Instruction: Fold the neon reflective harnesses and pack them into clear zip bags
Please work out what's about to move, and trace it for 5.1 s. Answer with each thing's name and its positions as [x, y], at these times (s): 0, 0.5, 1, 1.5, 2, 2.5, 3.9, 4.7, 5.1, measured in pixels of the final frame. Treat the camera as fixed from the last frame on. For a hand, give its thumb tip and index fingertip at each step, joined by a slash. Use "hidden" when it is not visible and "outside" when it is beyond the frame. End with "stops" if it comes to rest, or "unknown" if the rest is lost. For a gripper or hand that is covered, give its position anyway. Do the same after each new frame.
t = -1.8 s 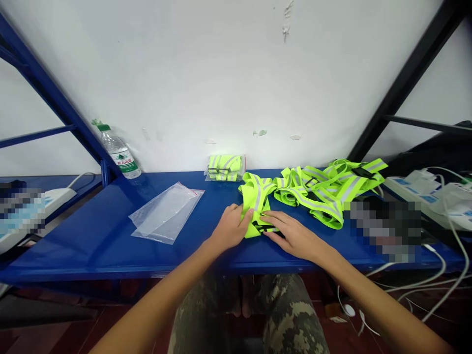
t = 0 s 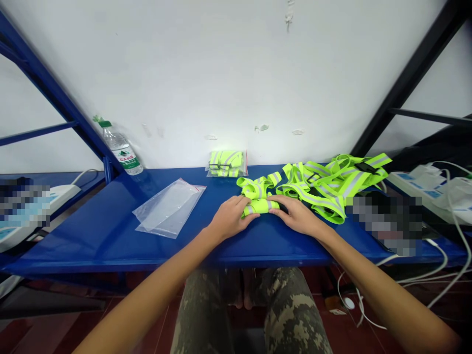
neon reflective harness: [258, 198] [256, 196] [257, 193] [259, 192] [252, 188] [250, 189] [247, 187] [246, 197] [252, 190]
left hand: [259, 215]/[252, 206] [252, 192]/[246, 190] [250, 193]/[247, 193] [253, 192]/[250, 190] [244, 182]/[247, 176] [261, 199]/[242, 180] [260, 192]/[259, 180] [252, 201]/[252, 202] [248, 178]/[246, 189]
right hand: [271, 210]/[264, 200] [267, 191]/[263, 186] [264, 208]/[259, 191] [263, 192]/[263, 187] [255, 183]/[253, 175] [252, 184]/[250, 178] [257, 177]/[260, 164] [251, 204]/[249, 179] [247, 195]/[254, 184]

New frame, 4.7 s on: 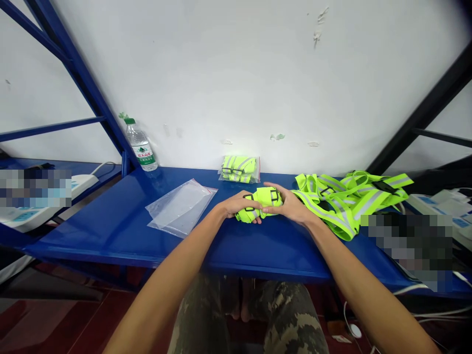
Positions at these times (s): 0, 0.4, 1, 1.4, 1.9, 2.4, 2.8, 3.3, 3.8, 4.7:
neon reflective harness: [260, 204] [266, 197] [260, 201] [255, 207] [266, 195] [268, 196] [271, 196] [270, 203] [266, 201] [272, 196]
clear zip bag: [177, 202] [177, 202] [177, 202] [174, 204] [217, 181] [220, 186] [222, 186] [230, 188] [243, 184] [254, 183]
left hand: [266, 208]/[265, 210] [263, 185]/[259, 195] [243, 175]/[241, 184] [212, 193]/[206, 181] [236, 195]/[241, 187] [244, 192]/[244, 196] [251, 193]/[252, 194] [251, 194]/[250, 198] [244, 189]/[246, 194] [255, 203]/[252, 207]
right hand: [264, 211]/[263, 185] [261, 202]/[267, 191] [257, 207]/[260, 194] [255, 213]/[257, 200] [266, 196]/[269, 189] [266, 197]/[270, 191] [265, 195]/[267, 188] [266, 207]/[265, 196] [259, 207]/[270, 201] [264, 196]/[275, 190]

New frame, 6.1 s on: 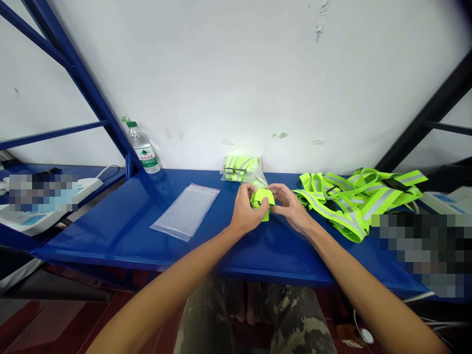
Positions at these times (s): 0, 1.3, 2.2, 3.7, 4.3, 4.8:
neon reflective harness: [262, 202] [259, 199] [267, 195] [255, 192] [259, 198] [258, 185]
clear zip bag: [256, 183] [256, 186] [262, 190] [254, 192] [258, 197] [258, 186]
left hand: [266, 200]/[257, 192] [262, 195]/[256, 190] [260, 205]/[257, 207] [258, 213]/[258, 211] [252, 199]/[253, 197] [253, 159]/[255, 160]
right hand: [268, 207]/[268, 190] [267, 196]/[268, 196] [271, 200]/[278, 190] [277, 195]/[280, 196] [281, 196]/[277, 195] [271, 177]/[270, 174]

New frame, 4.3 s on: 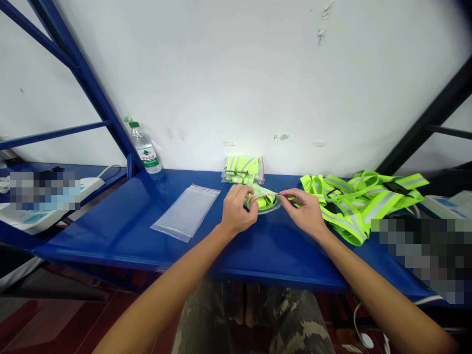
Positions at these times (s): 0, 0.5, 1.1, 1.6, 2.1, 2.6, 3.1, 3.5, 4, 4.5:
neon reflective harness: [260, 199] [259, 186] [271, 208] [259, 207] [262, 209] [263, 209] [264, 208] [263, 210] stops
clear zip bag: [259, 198] [259, 187] [273, 208] [259, 207] [262, 210] [263, 210] [263, 210] stops
left hand: [252, 200]/[253, 198] [254, 160]/[257, 161] [269, 174]/[265, 175] [262, 179]/[257, 168] [258, 175]/[255, 168] [262, 175]/[254, 176] [260, 177]/[253, 175] [259, 179]/[252, 175] [263, 182]/[253, 176] [268, 184]/[255, 178]
right hand: [281, 197]/[278, 196] [272, 178]/[271, 175] [278, 174]/[280, 178] [277, 185]/[278, 187] [276, 183]/[274, 186] [273, 183]/[274, 183] [273, 184]/[274, 186] [272, 187]/[274, 185] stops

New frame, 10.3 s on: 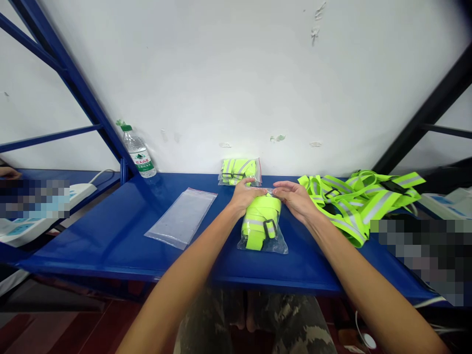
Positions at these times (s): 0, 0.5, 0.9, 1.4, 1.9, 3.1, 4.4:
neon reflective harness: [261, 221] [263, 222] [263, 221] [265, 211] [262, 201] [258, 193] [277, 177]
clear zip bag: [262, 221] [264, 222] [263, 221] [266, 212] [264, 202] [259, 193] [279, 177]
left hand: [271, 191]/[256, 180] [272, 191]/[259, 179] [269, 189]/[259, 177] [263, 180]/[258, 181] [250, 177]/[254, 184] [254, 201]/[260, 188] [281, 187]/[278, 179]
right hand: [272, 193]/[274, 186] [269, 195]/[272, 188] [271, 194]/[272, 188] [282, 187]/[286, 182] [264, 202]/[262, 197] [275, 186]/[274, 188] [287, 194]/[283, 187]

